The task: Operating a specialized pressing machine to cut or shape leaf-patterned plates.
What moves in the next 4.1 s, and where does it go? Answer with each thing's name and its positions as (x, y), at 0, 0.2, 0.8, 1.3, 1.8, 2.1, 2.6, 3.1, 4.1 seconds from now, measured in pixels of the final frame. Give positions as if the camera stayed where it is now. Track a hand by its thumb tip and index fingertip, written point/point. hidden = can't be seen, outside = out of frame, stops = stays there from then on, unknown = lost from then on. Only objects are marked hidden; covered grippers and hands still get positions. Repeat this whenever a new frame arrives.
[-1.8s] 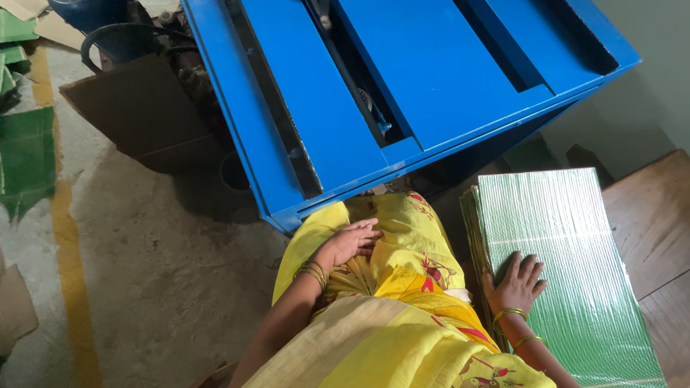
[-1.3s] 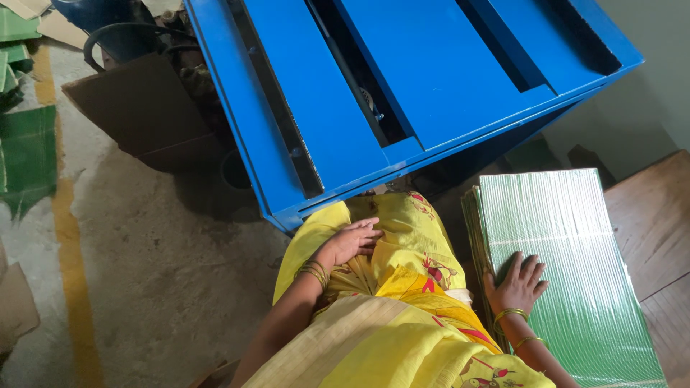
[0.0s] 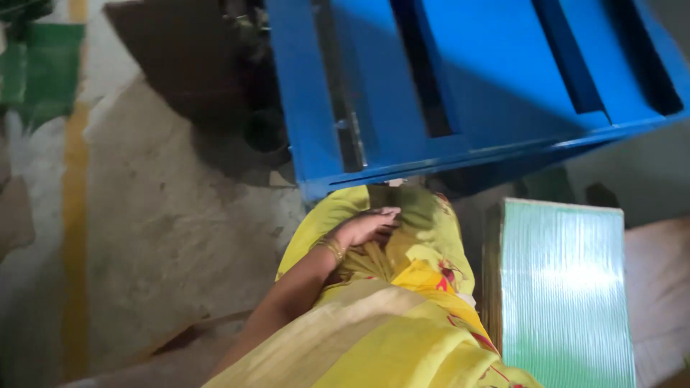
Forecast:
green leaf-patterned sheet: (585, 121) (589, 59) (478, 15) (485, 50) (485, 50) (485, 50) (485, 50) (485, 50) hidden
green leaf-patterned sheet: (566, 296) (566, 296) (566, 296) (566, 296) (566, 296) (565, 316) (680, 232) (533, 197) (537, 192)
left hand: (392, 218)/(400, 211) (391, 220)/(398, 212) (390, 211)/(398, 210) (391, 214)/(397, 210) (393, 221)/(398, 213) (394, 219)/(398, 210) (398, 221)/(405, 213) (334, 154)/(397, 159) (385, 214)/(394, 215)
right hand: (657, 178)/(643, 151) (661, 133)/(642, 101) (457, 53)/(450, 30) (484, 164)/(490, 135) (491, 287)/(540, 274) (498, 283)/(522, 271) (668, 284)/(658, 287) (456, 267)/(453, 234) (619, 252)/(626, 236)

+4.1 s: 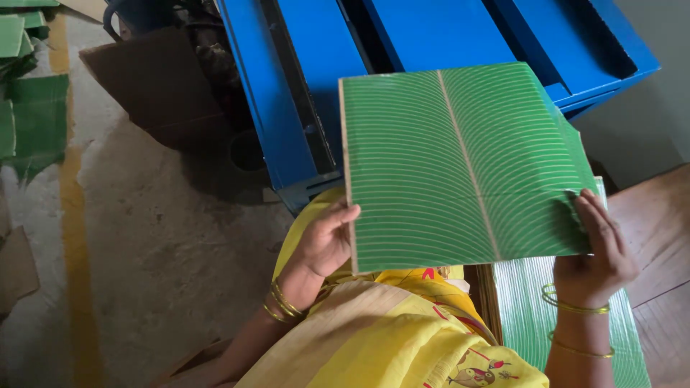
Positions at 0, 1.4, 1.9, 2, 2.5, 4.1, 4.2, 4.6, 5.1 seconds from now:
green leaf-patterned sheet: (464, 167) (481, 1) outside (395, 4) outside outside outside hidden hidden
green leaf-patterned sheet: (539, 318) (539, 318) (539, 318) (539, 318) (539, 318) hidden (628, 170) (501, 127) (492, 124)
left hand: (353, 211)/(362, 210) (281, 139)/(274, 109) (278, 132)/(272, 113) (280, 135)/(274, 113) (284, 119)/(280, 118) (291, 132)/(287, 128) (291, 133)/(287, 130) (289, 124)/(285, 127) (292, 132)/(287, 119)
right hand: (578, 212)/(582, 195) (602, 81)/(598, 45) (443, 22)/outside (439, 44)/(415, 16) (471, 112)/(449, 92) unknown

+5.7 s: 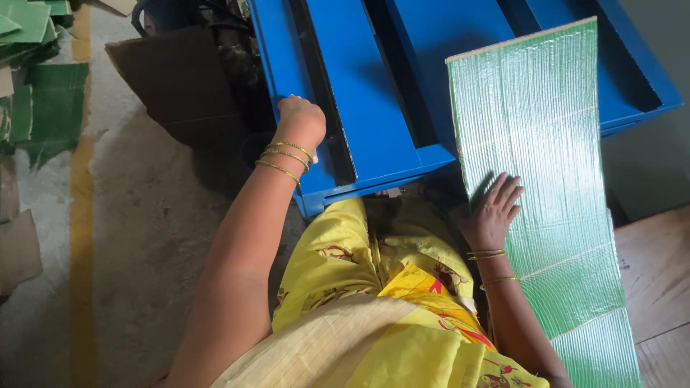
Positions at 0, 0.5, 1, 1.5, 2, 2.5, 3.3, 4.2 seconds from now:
green leaf-patterned sheet: (537, 178) (582, 102) (606, 19) (462, 31) (452, 42) (452, 42) (452, 42) hidden
green leaf-patterned sheet: (598, 350) (598, 350) (598, 350) (598, 350) (598, 350) (598, 350) (598, 350) (571, 306)
left hand: (309, 153)/(307, 122) (306, 142)/(301, 137) (299, 145)/(299, 132) (299, 128)/(295, 128) (302, 120)/(299, 130) (309, 115)/(305, 103) (308, 82)/(304, 57) (309, 88)/(300, 64)
right hand: (457, 208)/(507, 176) (595, 224)/(597, 191) (665, 87)/(638, 65) (485, 63)/(462, 42) (487, 114)/(475, 88) (484, 303)/(537, 281) (487, 299)/(531, 273) (506, 295)/(526, 273)

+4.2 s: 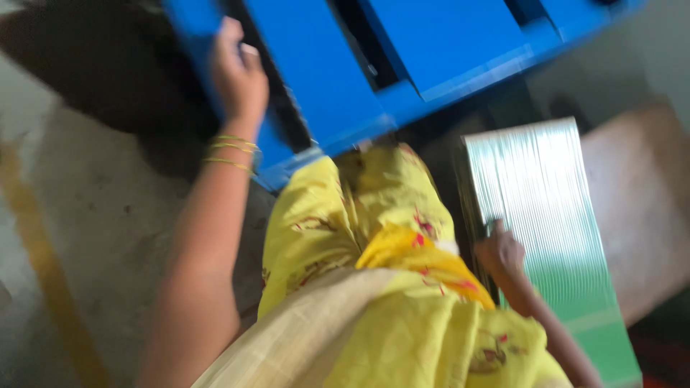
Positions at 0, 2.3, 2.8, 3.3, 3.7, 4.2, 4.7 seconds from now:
green leaf-patterned sheet: (544, 242) hidden (378, 17) (382, 26) stops
green leaf-patterned sheet: hidden (496, 169) (496, 169) (496, 169) (496, 169) (536, 247) (546, 229)
left hand: (248, 49)/(232, 20) (242, 45)/(227, 11) (245, 48)/(219, 6) (243, 48)/(221, 8) (246, 45)/(228, 12) (246, 44)/(230, 13) (249, 45)/(234, 15)

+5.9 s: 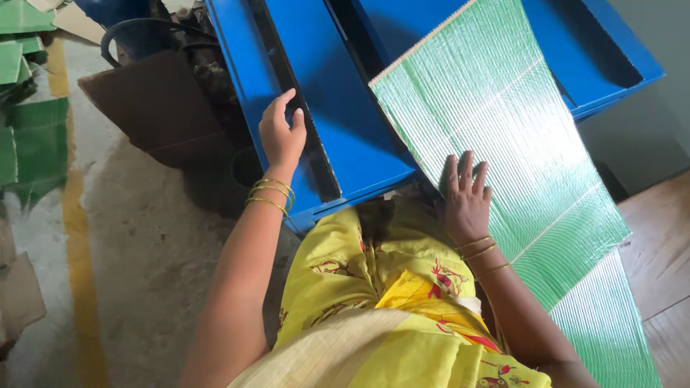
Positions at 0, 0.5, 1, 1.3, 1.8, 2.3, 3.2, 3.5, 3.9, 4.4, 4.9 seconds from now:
green leaf-patterned sheet: (505, 151) (499, 146) (494, 145) (504, 137) (511, 43) (435, 33) (442, 45) (442, 45) (442, 45) hidden hidden
left hand: (299, 110)/(292, 90) (298, 109)/(291, 90) (299, 110)/(290, 89) (298, 110)/(290, 89) (290, 109)/(280, 83) (286, 108)/(270, 75) (289, 105)/(281, 78) stops
right hand: (437, 200)/(456, 155) (447, 197)/(459, 156) (450, 197)/(463, 157) (499, 199)/(498, 166) (560, 88)/(531, 73) (446, 78)/(429, 54) (489, 282)/(542, 261) (483, 297)/(534, 268) stops

